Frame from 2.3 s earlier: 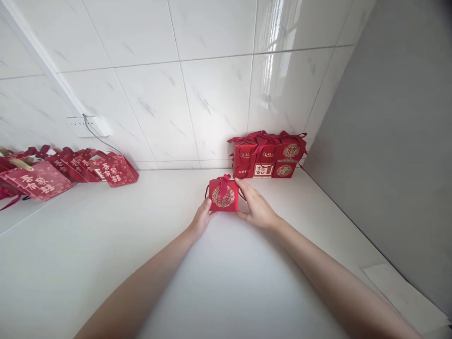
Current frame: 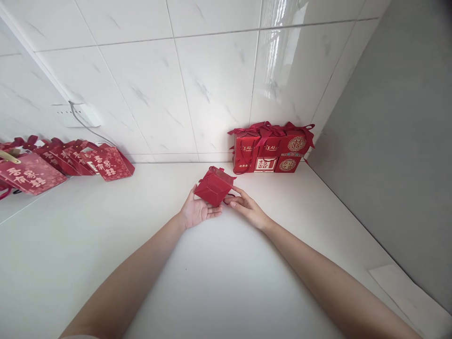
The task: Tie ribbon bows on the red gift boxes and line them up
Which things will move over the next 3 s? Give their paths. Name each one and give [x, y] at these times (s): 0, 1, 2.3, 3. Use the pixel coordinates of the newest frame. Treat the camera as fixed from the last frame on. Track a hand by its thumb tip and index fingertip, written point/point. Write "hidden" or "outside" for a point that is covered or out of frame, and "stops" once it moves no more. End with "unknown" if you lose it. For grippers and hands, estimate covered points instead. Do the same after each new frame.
red gift box with ribbon bow and gold emblem: [214, 186] [215, 187] [231, 202] [205, 214]
left hand: [197, 183]/[222, 197] [199, 184]/[223, 198] [223, 221]/[224, 193] [188, 180]/[188, 180]
right hand: [232, 202]/[230, 186] [231, 204]/[229, 189] [251, 186]/[237, 188] [247, 189]/[235, 190]

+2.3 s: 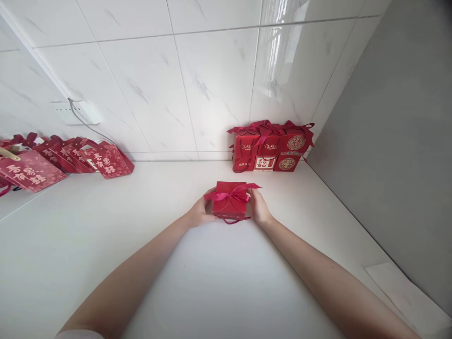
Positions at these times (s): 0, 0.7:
red gift box with ribbon bow and gold emblem: [230, 201] [204, 212]
left hand: [221, 219]/[223, 191] [187, 179]/[187, 179]

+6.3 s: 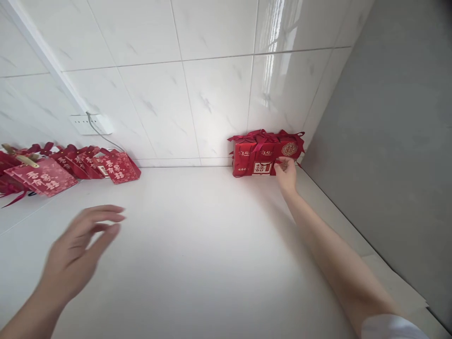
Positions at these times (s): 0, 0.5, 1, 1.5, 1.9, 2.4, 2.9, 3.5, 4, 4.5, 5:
red gift box with ribbon bow, gold emblem and colorful trim: [290, 147] [292, 144] [309, 132] [235, 202] [228, 213] [228, 204] [216, 223] [221, 229] [220, 228] [224, 232] [224, 232]
left hand: [117, 222]/[123, 218] [228, 211]/[229, 211] [213, 197]/[213, 199] [204, 190]/[210, 193] [212, 189]/[213, 202] [218, 205]/[215, 207] [221, 205]/[208, 212] [218, 215]/[209, 220] [221, 226]/[206, 223] [216, 238]/[210, 227] [228, 227]/[219, 222]
right hand: [276, 163]/[279, 158] [281, 147]/[308, 139] [298, 135]/[337, 125] [231, 214]/[237, 180] [259, 207]/[256, 201] [222, 222]/[214, 221] [228, 244]/[232, 249] [245, 247]/[249, 257] [243, 238]/[242, 245] [228, 211]/[227, 215] [234, 223]/[238, 226]

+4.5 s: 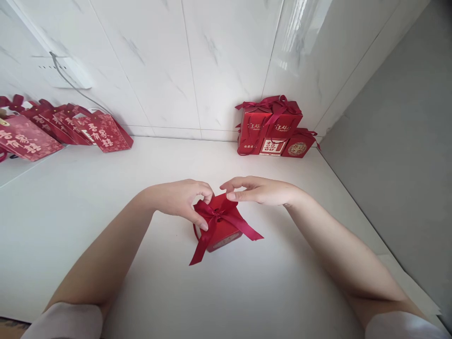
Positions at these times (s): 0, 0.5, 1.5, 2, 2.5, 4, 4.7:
red gift box with ribbon bow, gold emblem and colorful trim: [220, 223] [219, 223] [217, 225] [217, 224] [218, 224] [225, 214] [223, 217]
left hand: [209, 228]/[204, 214] [225, 215]/[215, 208] [206, 212]/[206, 208] [213, 213]/[196, 218] [216, 211]/[203, 210] [208, 221]/[191, 222] [198, 225]/[191, 216]
right hand: [227, 198]/[225, 200] [233, 213]/[237, 216] [235, 210]/[234, 218] [232, 212]/[236, 223] [239, 213]/[240, 218] [239, 207]/[250, 216] [237, 205]/[246, 215]

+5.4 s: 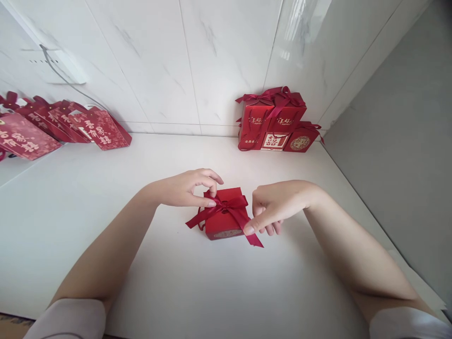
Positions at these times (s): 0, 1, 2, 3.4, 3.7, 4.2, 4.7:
red gift box with ribbon bow, gold emblem and colorful trim: [225, 214] [214, 209] [226, 216] stops
left hand: [216, 204]/[208, 203] [211, 202]/[198, 202] [217, 212]/[206, 215] [216, 206]/[196, 208] [213, 211]/[194, 206] [211, 206]/[193, 203] [207, 207]/[191, 202]
right hand: [247, 235]/[266, 236] [237, 229]/[247, 239] [240, 196]/[242, 196] [236, 201]/[241, 203] [235, 203]/[247, 205] [235, 205]/[248, 208] [237, 206]/[248, 208]

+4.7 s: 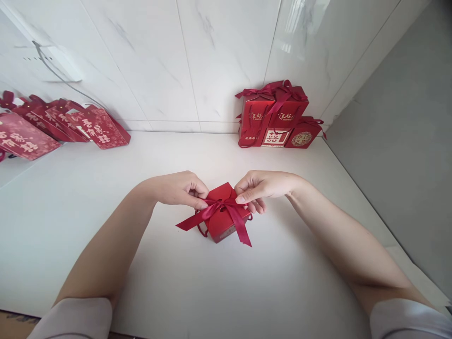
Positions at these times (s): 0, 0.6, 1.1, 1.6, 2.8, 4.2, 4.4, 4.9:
red gift box with ribbon bow, gold emblem and colorful trim: [225, 213] [226, 206] [227, 212] [229, 210] [233, 173] [227, 171] [226, 170] [231, 168]
left hand: [207, 206]/[190, 201] [208, 192]/[192, 194] [202, 218]/[187, 219] [196, 221]/[194, 214] unknown
right hand: [237, 205]/[249, 207] [242, 197]/[249, 200] [241, 198]/[251, 204] [240, 187]/[250, 199] [253, 151]/[237, 158] [244, 174]/[233, 156] [243, 169]/[235, 153] [247, 166]/[237, 154]

